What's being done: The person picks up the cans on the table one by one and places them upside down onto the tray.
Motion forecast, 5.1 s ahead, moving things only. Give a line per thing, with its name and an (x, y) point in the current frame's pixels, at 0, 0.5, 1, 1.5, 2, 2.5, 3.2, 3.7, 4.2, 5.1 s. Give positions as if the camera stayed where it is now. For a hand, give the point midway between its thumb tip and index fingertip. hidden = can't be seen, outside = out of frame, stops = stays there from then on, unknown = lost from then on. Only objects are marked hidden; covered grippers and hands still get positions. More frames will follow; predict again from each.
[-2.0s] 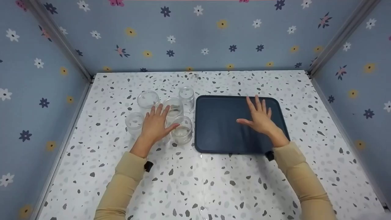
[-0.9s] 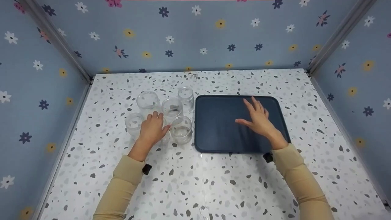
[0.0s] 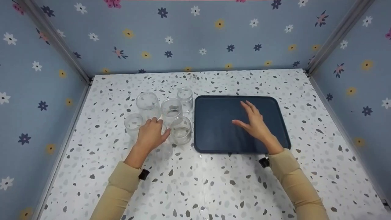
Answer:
tall slim clear plastic can: (160, 139) (170, 149) (182, 146) (192, 138) (201, 134) (206, 132) (210, 132) (213, 129) (220, 124) (235, 107)
left hand: (161, 125) (168, 129) (176, 128) (182, 125) (187, 125) (191, 125) (195, 127) (192, 123) (186, 119) (187, 120)
right hand: (233, 109) (231, 112) (228, 118) (223, 125) (218, 127) (219, 124) (220, 122) (223, 119) (228, 114) (237, 95)

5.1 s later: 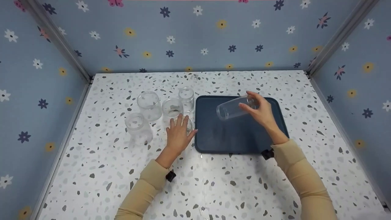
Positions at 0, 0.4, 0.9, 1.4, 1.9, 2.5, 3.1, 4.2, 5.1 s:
tall slim clear plastic can: (236, 108) (243, 101) (250, 97) (259, 95) (266, 96) (271, 99) stops
right hand: (239, 96) (244, 88) (247, 84) (255, 82) (263, 83) (267, 85) (268, 87) (266, 85) (255, 86)

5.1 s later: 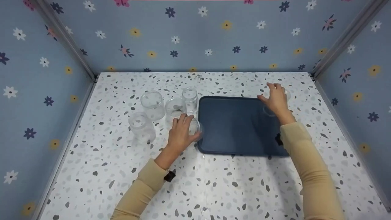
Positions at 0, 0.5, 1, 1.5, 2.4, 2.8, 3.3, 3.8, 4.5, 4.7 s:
short wide clear plastic can: (190, 128) (198, 125) (201, 122) (203, 121) (210, 123) (212, 124) (214, 126) (214, 127) (217, 127) (219, 126)
left hand: (192, 121) (194, 117) (191, 111) (190, 110) (193, 112) (195, 113) (196, 115) (196, 116) (192, 115) (192, 115)
right hand: (258, 87) (250, 92) (242, 97) (232, 104) (225, 114) (222, 116) (220, 120) (220, 121) (222, 119) (223, 118)

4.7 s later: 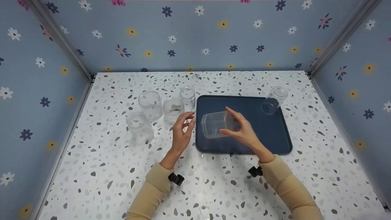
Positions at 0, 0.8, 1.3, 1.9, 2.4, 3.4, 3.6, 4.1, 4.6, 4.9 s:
short wide clear plastic can: (217, 125) (232, 114) (237, 107) (239, 104) stops
left hand: (190, 114) (176, 108) (167, 107) (156, 109) (149, 110) (143, 112) (142, 113) stops
right hand: (220, 117) (228, 104) (232, 97) (234, 94) stops

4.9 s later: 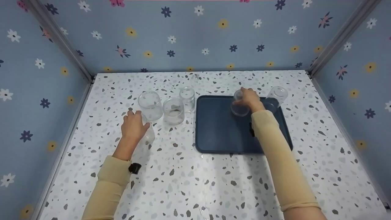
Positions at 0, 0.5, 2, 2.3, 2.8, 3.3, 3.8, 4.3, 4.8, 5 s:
tall clear plastic can: (141, 128) (149, 130) (176, 120) (184, 116) (192, 114) (196, 113) (200, 114) (202, 113) (204, 109) (206, 108)
left hand: (140, 116) (145, 115) (164, 110) (168, 107) (173, 106) (174, 108) (177, 109) (179, 109) (176, 105) (173, 103)
right hand: (233, 93) (233, 91) (220, 90) (216, 93) (214, 100) (210, 105) (210, 106) (210, 105) (211, 100) (212, 98)

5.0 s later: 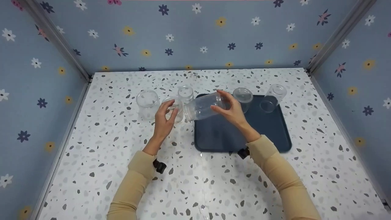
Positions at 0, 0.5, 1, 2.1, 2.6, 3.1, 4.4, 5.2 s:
tall clear plastic can: (205, 106) (207, 102) (209, 100) (212, 97) (211, 97) hidden (210, 97) (210, 97)
large wide clear plastic can: (148, 105) (148, 105) (148, 105) (148, 105) (148, 105) (148, 105) (148, 107) (149, 120)
left hand: (172, 102) (164, 99) (153, 94) (143, 92) (146, 93) (146, 93) (145, 95) (147, 103)
right hand: (211, 97) (210, 92) (207, 89) (204, 85) (202, 84) unknown

